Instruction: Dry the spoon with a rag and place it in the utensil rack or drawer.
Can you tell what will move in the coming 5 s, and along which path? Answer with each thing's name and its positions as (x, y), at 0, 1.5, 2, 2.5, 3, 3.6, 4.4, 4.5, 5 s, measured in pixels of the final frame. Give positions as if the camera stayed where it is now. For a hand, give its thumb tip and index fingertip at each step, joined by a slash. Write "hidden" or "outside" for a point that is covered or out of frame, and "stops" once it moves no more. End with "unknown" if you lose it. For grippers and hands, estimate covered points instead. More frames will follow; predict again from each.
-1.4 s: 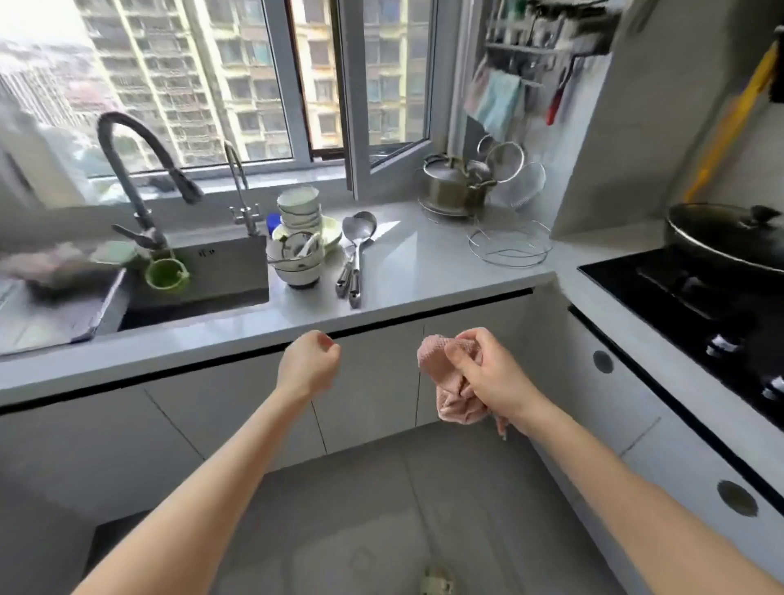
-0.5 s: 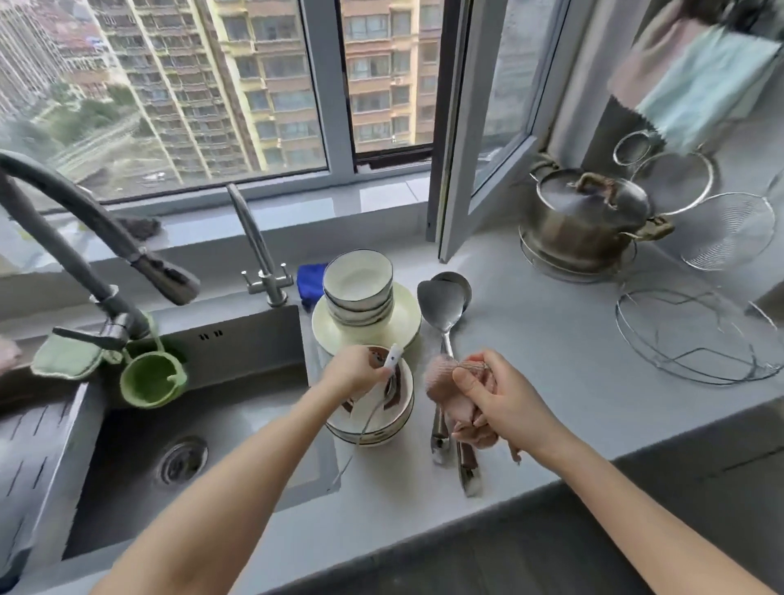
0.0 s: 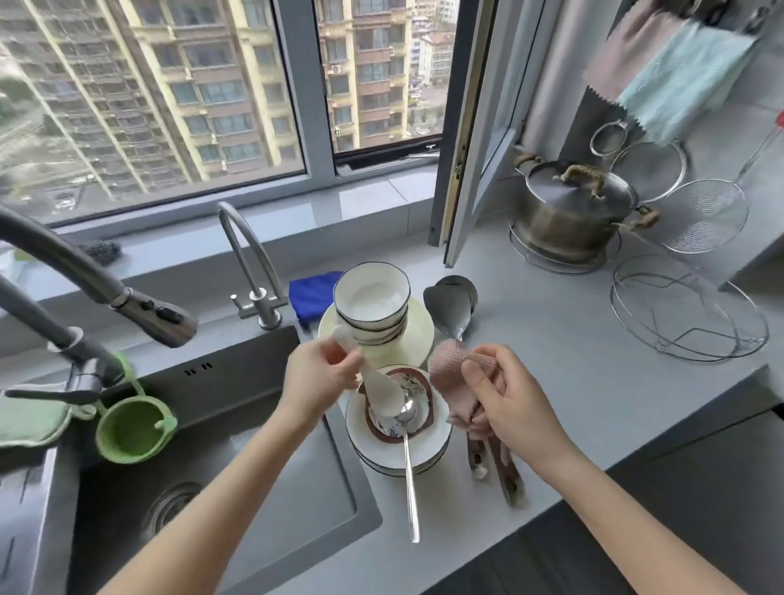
pink rag: (456, 378) (383, 315) (360, 319) (377, 360) (556, 497) hidden hidden hidden outside
white ceramic soup spoon: (372, 378) (337, 365) (317, 379) (379, 429) (645, 577) outside outside outside outside
left hand: (357, 349)/(360, 362) (335, 386)/(335, 413) (327, 405)/(324, 427) (376, 427)/(380, 465) (534, 402)/(533, 440) outside outside outside outside
right hand: (461, 360)/(463, 357) (373, 318)/(403, 311) (351, 322)/(379, 310) (372, 360)/(405, 345) (561, 485)/(603, 456) unknown

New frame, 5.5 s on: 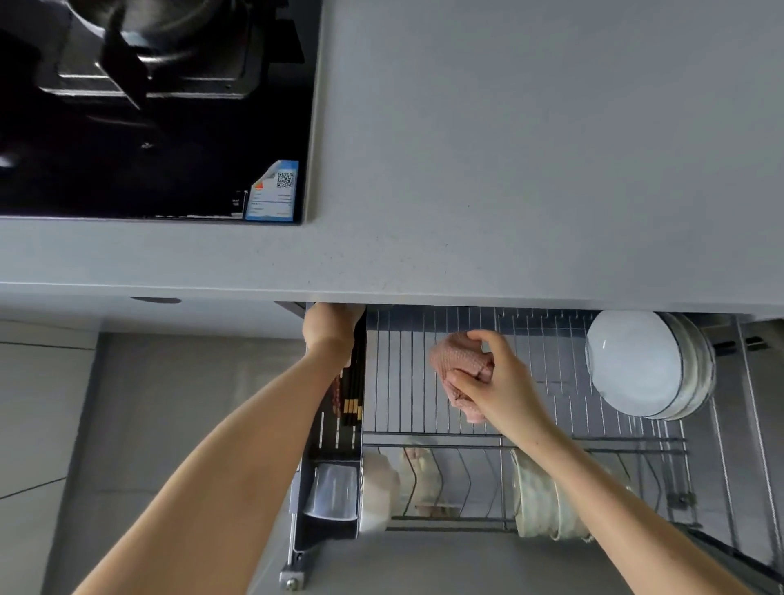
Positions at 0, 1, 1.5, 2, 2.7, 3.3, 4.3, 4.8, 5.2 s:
pink rag: (461, 371) outside hidden hidden hidden hidden hidden hidden hidden
white ceramic soup spoon: (297, 373) outside hidden hidden hidden hidden hidden hidden hidden
left hand: (343, 312)/(348, 320) outside unknown
right hand: (447, 373)/(462, 334) outside unknown

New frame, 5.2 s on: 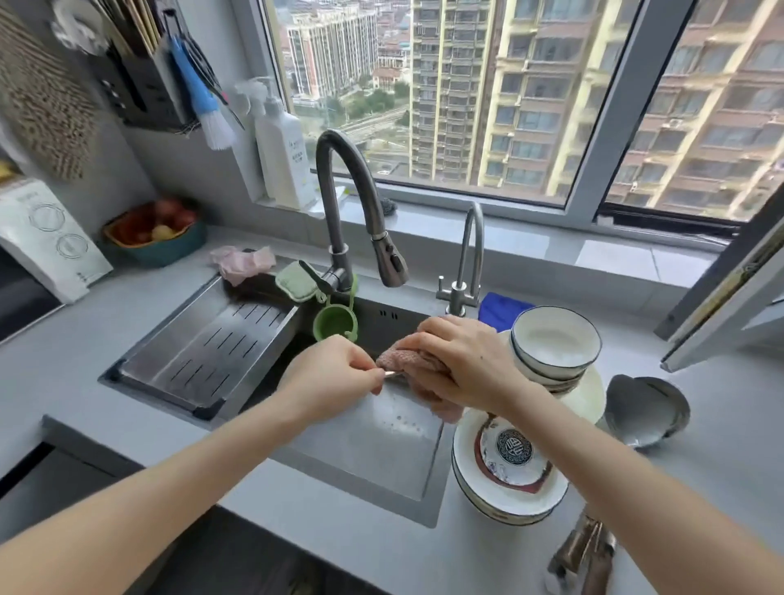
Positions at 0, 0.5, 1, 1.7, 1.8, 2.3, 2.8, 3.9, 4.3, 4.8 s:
pink rag: (419, 373) (341, 274) (284, 227) (260, 223) (248, 241) (233, 187) (207, 194) (116, 95) (126, 98) (138, 137)
long metal spoon: (390, 374) (288, 299) (325, 222) (235, 233) (224, 232) (190, 204) (207, 177) outside (49, 2) hidden
left hand: (382, 369)/(375, 393) (260, 294)/(255, 314) (268, 265)/(257, 277) (222, 233)/(221, 250) (212, 229)/(211, 249) (178, 204)/(173, 220) (195, 187)/(201, 202) outside outside outside
right hand: (406, 351)/(404, 342) (365, 217)/(373, 258) (305, 212)/(299, 218) (254, 200)/(267, 209) (240, 195)/(262, 215) (249, 130)/(252, 162) (189, 145)/(226, 153) (87, 66)/(95, 37) (99, 70)/(107, 43) (128, 107)/(127, 84)

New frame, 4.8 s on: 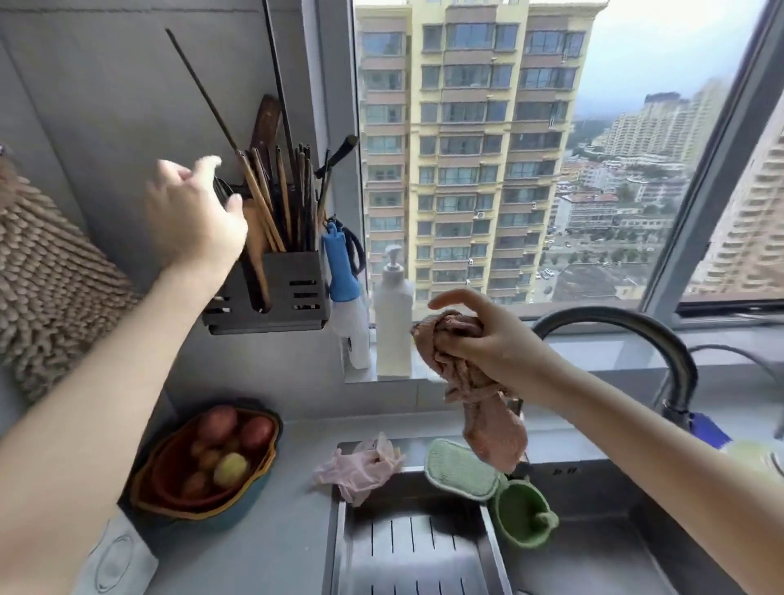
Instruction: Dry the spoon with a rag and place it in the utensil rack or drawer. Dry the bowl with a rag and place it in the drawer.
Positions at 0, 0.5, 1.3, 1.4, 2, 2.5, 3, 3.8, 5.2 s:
pink rag: (470, 380) outside outside outside outside outside outside outside outside
left hand: (234, 194)/(217, 167) outside outside outside outside outside outside outside outside
right hand: (432, 339)/(423, 308) outside outside outside outside outside outside outside outside

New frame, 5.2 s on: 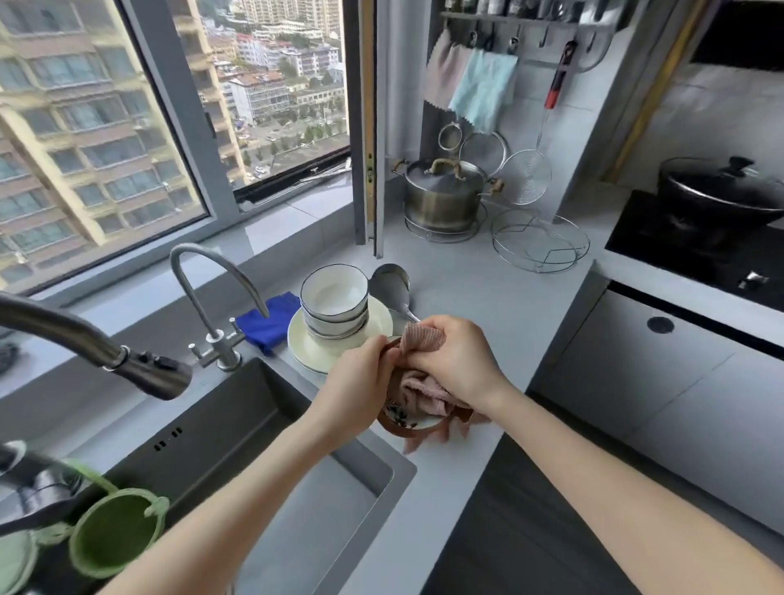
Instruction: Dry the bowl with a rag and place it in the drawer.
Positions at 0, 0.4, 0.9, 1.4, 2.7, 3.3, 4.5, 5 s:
pink rag: (426, 386) (533, 400) outside outside outside outside outside outside
small patterned dish with brown rim: (410, 395) (534, 360) outside outside outside outside outside hidden
left hand: (394, 342)/(387, 360) (488, 329)/(485, 346) outside outside outside outside outside outside
right hand: (390, 357)/(404, 340) (511, 355)/(527, 340) outside outside outside outside outside outside

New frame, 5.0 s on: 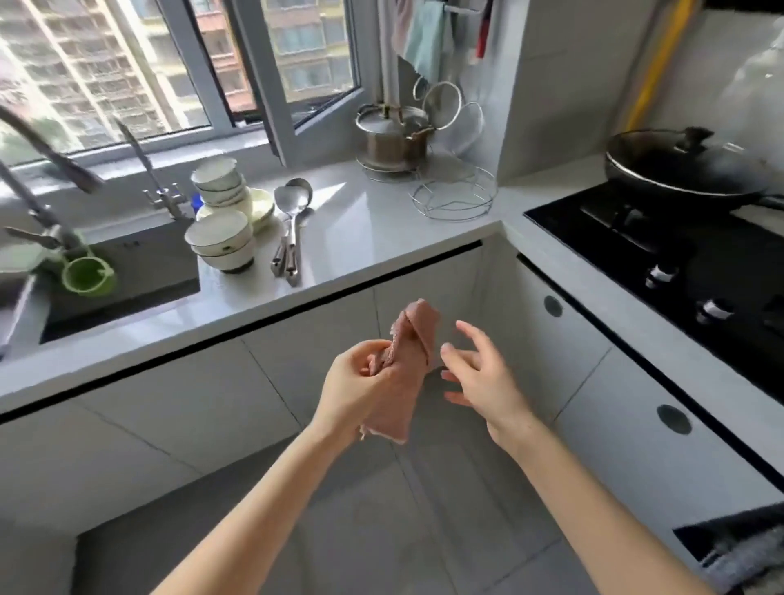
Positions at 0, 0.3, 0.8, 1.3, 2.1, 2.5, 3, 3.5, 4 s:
pink rag: (402, 368) (309, 295) (279, 202) (250, 193) (212, 165) (196, 152) (150, 189) (152, 210) (130, 188)
white bowl with dark rim: (220, 233) (220, 233) (220, 233) (214, 235) (205, 211) (194, 200) (184, 202) (171, 215) (175, 217)
left hand: (410, 369)/(411, 349) (314, 277)/(314, 267) (182, 226)/(183, 231) (178, 239)/(184, 239) (170, 200)/(194, 170) (147, 185)/(171, 162) (152, 171)/(156, 185) (140, 163)/(164, 193) (133, 173)/(157, 188)
right hand: (438, 343)/(451, 318) (286, 312)/(306, 256) (268, 188)/(271, 188) (243, 186)/(245, 178) (209, 162)/(211, 150) (191, 147)/(200, 137) (132, 200)/(131, 206) (144, 208)/(170, 228) (128, 171)/(142, 169)

